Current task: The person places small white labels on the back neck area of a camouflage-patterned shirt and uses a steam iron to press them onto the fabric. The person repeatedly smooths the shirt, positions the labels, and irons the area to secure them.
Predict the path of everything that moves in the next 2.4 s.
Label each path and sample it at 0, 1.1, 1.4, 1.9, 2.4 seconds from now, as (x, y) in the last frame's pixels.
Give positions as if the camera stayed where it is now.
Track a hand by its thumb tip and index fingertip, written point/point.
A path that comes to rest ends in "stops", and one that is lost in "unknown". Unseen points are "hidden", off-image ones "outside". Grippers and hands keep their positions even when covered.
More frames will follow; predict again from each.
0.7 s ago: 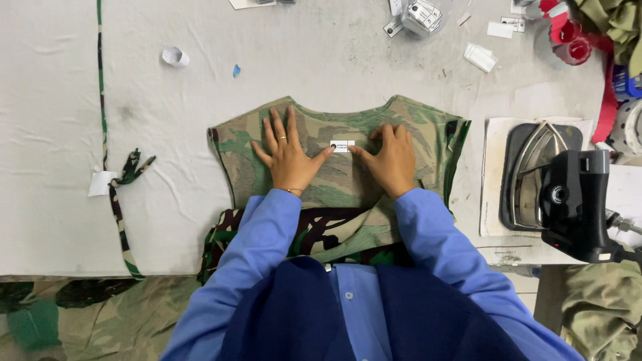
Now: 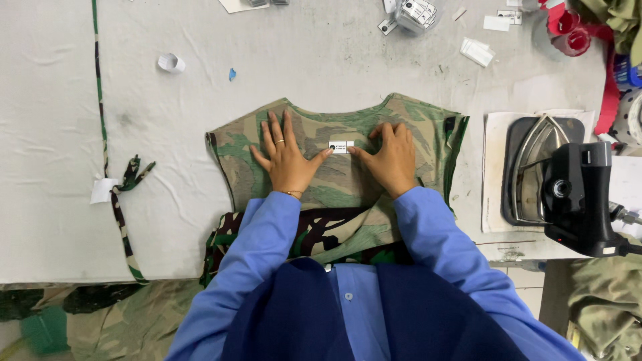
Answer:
black steam iron: (560, 186) (560, 186) (560, 186) (559, 183) (353, 155)
left hand: (328, 152)/(287, 113) (328, 154)/(287, 116) (329, 156)/(288, 116) (254, 137)/(230, 117) (226, 131)/(224, 131)
right hand: (351, 151)/(376, 139) (352, 153)/(376, 141) (351, 153)/(375, 142) (564, 155)/(596, 141) (325, 170)/(319, 141)

